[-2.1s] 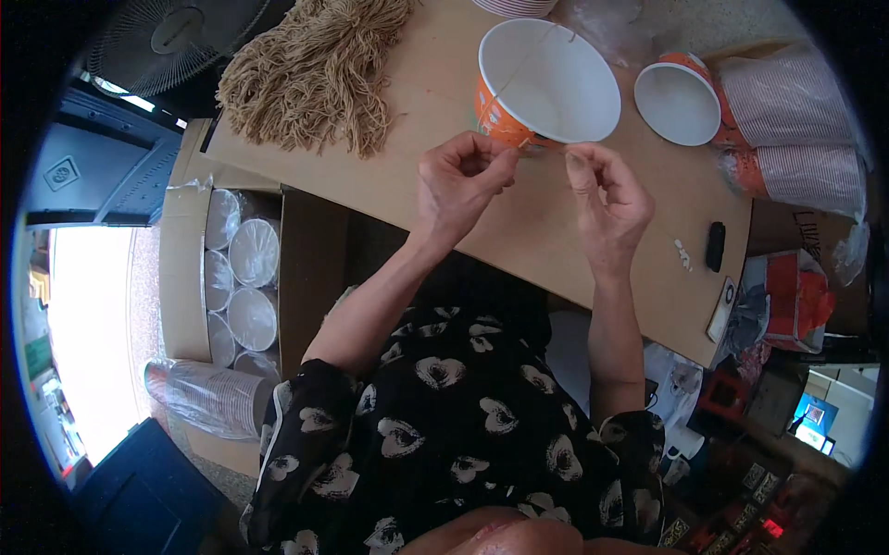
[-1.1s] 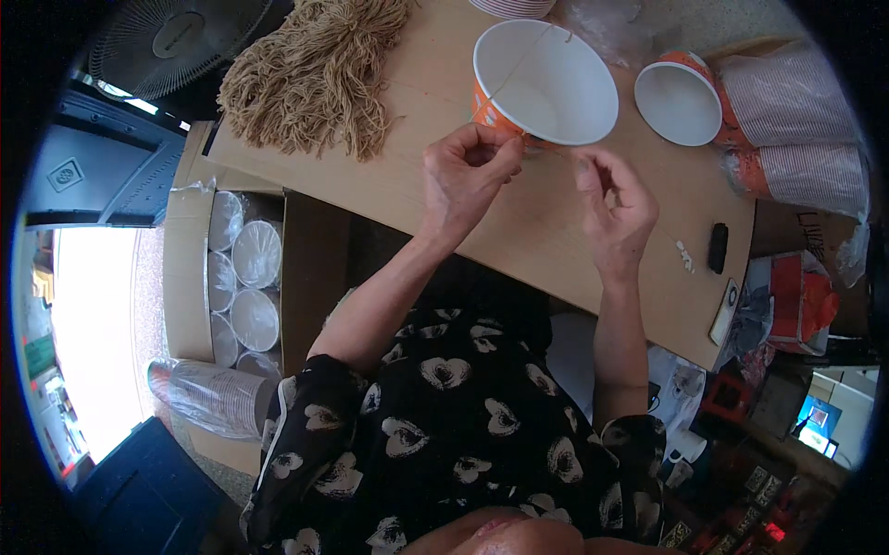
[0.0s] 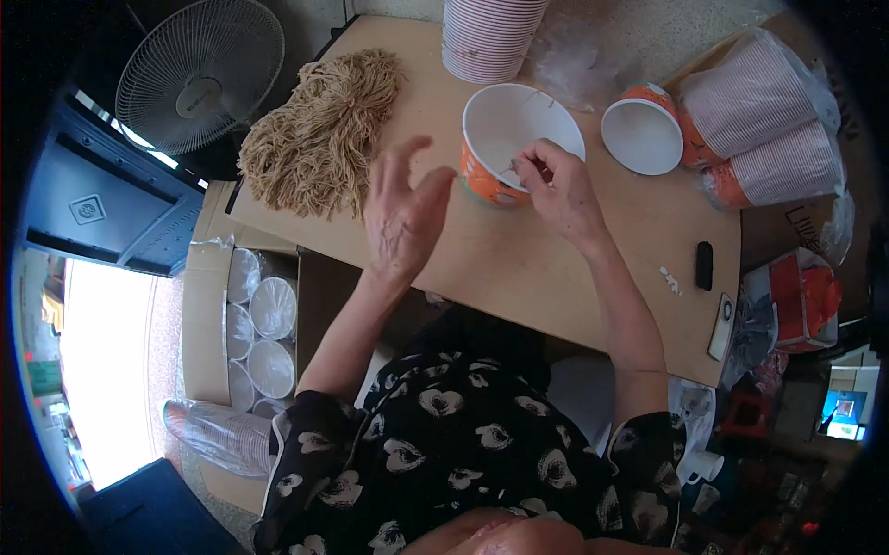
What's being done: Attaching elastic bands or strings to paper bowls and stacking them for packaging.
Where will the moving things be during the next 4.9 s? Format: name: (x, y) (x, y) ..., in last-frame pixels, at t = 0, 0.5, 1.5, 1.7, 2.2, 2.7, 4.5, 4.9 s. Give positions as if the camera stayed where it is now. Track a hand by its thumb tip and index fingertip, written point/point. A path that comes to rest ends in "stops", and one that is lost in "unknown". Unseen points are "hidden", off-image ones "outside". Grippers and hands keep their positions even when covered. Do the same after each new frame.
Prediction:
thin tan string: (511, 166) (514, 136) (514, 138) (511, 136) (507, 146) (507, 147) (489, 142) (495, 149)
left hand: (443, 181)/(448, 168) (498, 129)/(503, 125) (494, 155)/(505, 142) (487, 158)/(501, 136) (480, 157)/(485, 157) (481, 165)/(484, 161) (476, 160)/(477, 148) (474, 159)/(474, 145)
right hand: (517, 165)/(520, 166) (509, 153)/(511, 154) (526, 134)/(517, 140) (520, 133)/(510, 138) (520, 136)/(509, 146) (518, 134)/(511, 147) (496, 137)/(489, 145) (508, 134)/(503, 121)

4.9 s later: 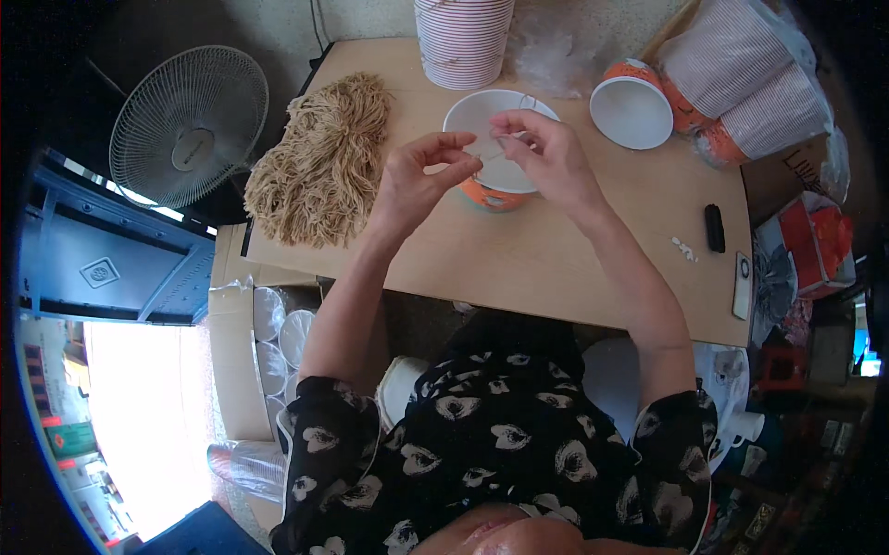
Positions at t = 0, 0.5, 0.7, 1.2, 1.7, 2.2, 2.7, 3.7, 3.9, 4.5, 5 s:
left hand: (474, 166)/(471, 153) (474, 166)/(472, 157) (471, 166)/(469, 158) (471, 167)/(469, 163) (470, 168)/(471, 159) (478, 173)/(477, 164) (479, 170)/(482, 161) (480, 173)/(474, 167) (483, 176)/(477, 170) (483, 174)/(477, 169) (488, 173)/(481, 156)
right hand: (502, 137)/(494, 125) (485, 176)/(492, 168) (488, 173)/(489, 167) (486, 175)/(490, 164) (487, 171)/(493, 168) (492, 160)/(490, 164) (497, 155)/(488, 165) (493, 164)/(491, 160) (494, 163)/(491, 162) (501, 146)/(494, 150) (498, 148)/(495, 152)

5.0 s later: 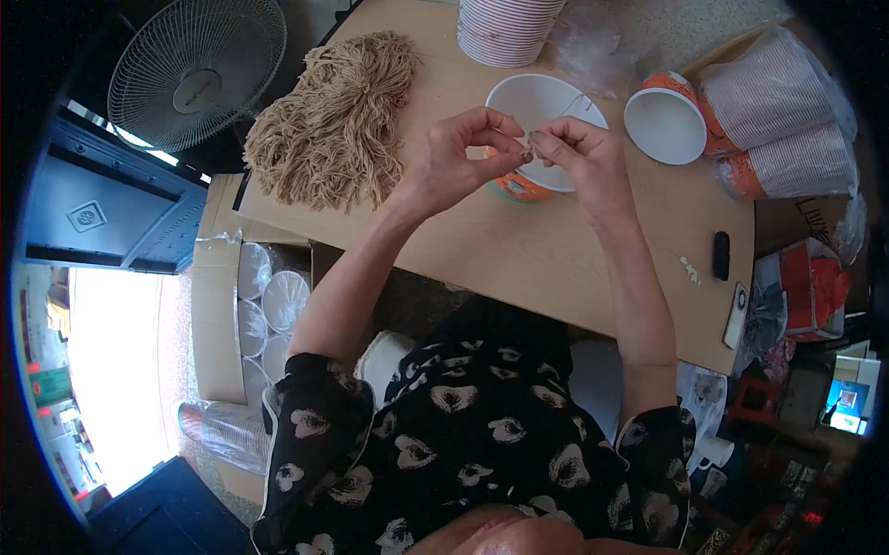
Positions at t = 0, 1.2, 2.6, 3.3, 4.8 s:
orange paper bowl: (545, 130) (545, 130) hidden outside outside
thin tan string: (531, 146) (555, 147) hidden outside hidden
left hand: (520, 160)/(516, 140) (533, 180)/(532, 167) unknown
right hand: (536, 135)/(531, 139) (565, 166)/(558, 167) unknown

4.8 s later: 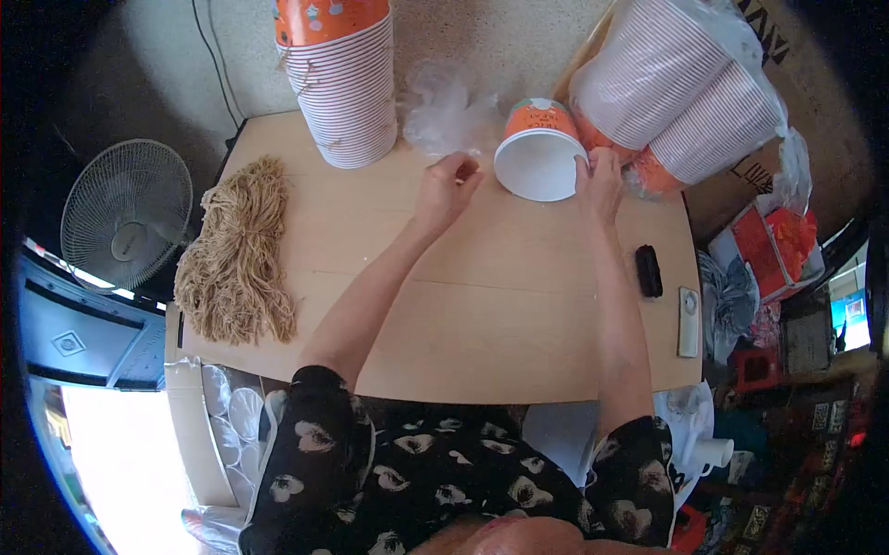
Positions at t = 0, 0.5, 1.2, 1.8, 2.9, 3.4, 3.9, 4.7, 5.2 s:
orange paper bowl: (540, 161) (541, 166) (545, 194) (579, 149) (581, 89) (437, 227) (404, 291) stops
thin tan string: hidden hidden hidden hidden (243, 310) (232, 416) (380, 429) (451, 450) (464, 428)
left hand: (480, 175)/(474, 168) (503, 163)/(494, 156) (524, 197)/(497, 148) (243, 264)/(246, 260) (229, 298)/(236, 295) (228, 403)/(233, 401) (404, 461)/(405, 457) (420, 427)/(419, 429) (422, 385)/(437, 387)
right hand: (580, 157)/(594, 157) (584, 168)/(592, 174) (594, 184)/(603, 182) (613, 169)/(619, 162) (617, 131)/(615, 125) (487, 219)/(486, 219) (407, 435)/(399, 388) (444, 426)/(442, 416) (467, 395)/(466, 394)

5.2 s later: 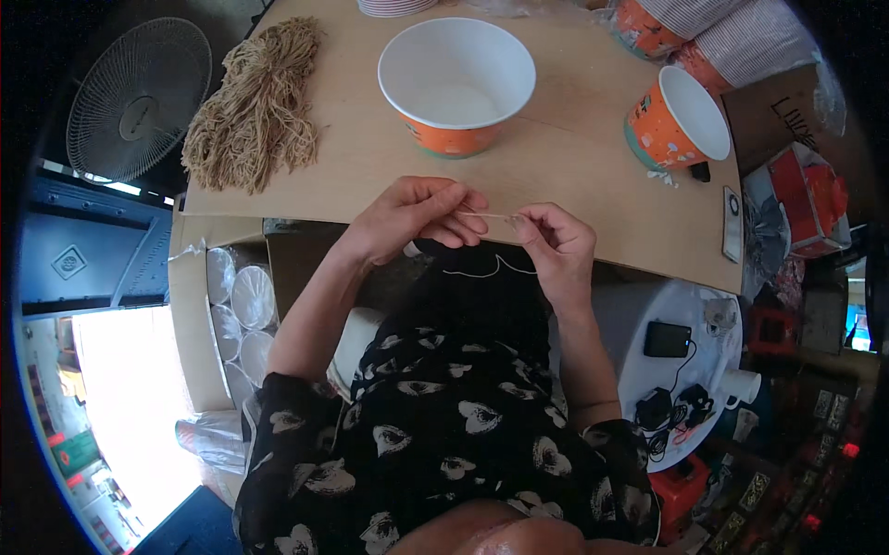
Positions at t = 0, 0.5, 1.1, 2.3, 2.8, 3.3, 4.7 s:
orange paper bowl: (456, 86) (456, 86) (456, 86) (463, 106) (426, 126) (444, 113) (399, 115)
thin tan string: (511, 264) (511, 255) (485, 258) (527, 253) (446, 193) (493, 251) (501, 248)
left hand: (466, 196)/(481, 211) (451, 200)/(477, 203) (464, 225)/(473, 224) (390, 131)/(394, 117) (375, 167)/(378, 120) (370, 146)/(376, 131) (436, 53)/(452, 39)
right hand: (517, 219)/(515, 223) (518, 222)/(515, 224) (491, 242)/(488, 225) (545, 176)/(548, 167) (447, 190)/(457, 184) (478, 177)/(484, 170) (527, 189)/(525, 180)

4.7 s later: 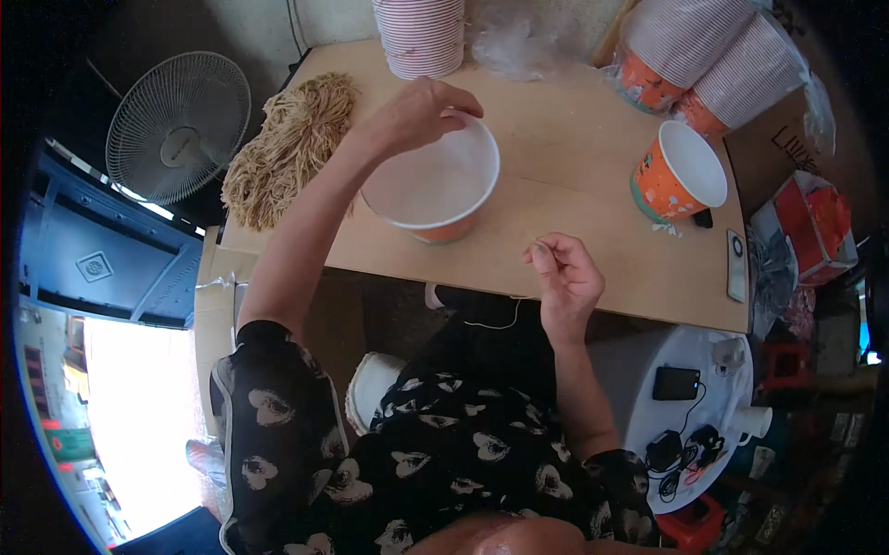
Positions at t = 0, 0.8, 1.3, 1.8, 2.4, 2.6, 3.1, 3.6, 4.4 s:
orange paper bowl: (432, 178) (442, 164) (443, 166) (442, 165) (442, 167) (442, 167) (450, 163) (440, 168) (441, 169)
thin tan string: (520, 300) (489, 224) (482, 222) (478, 218) (480, 216) (489, 210) (517, 298) stops
left hand: (465, 122)/(479, 109) (454, 217)/(469, 190) (458, 223)/(474, 193) (465, 215)/(474, 196) (455, 212)/(468, 209) (461, 210)/(472, 203) (456, 191)/(471, 180) (413, 133)/(418, 110) (412, 123)/(419, 111)
right hand: (543, 248)/(542, 240) (492, 232)/(493, 235) (483, 229)/(485, 232) (478, 222)/(479, 225) (482, 219)/(481, 218) (487, 210)/(493, 203) (473, 200)/(476, 209) stops

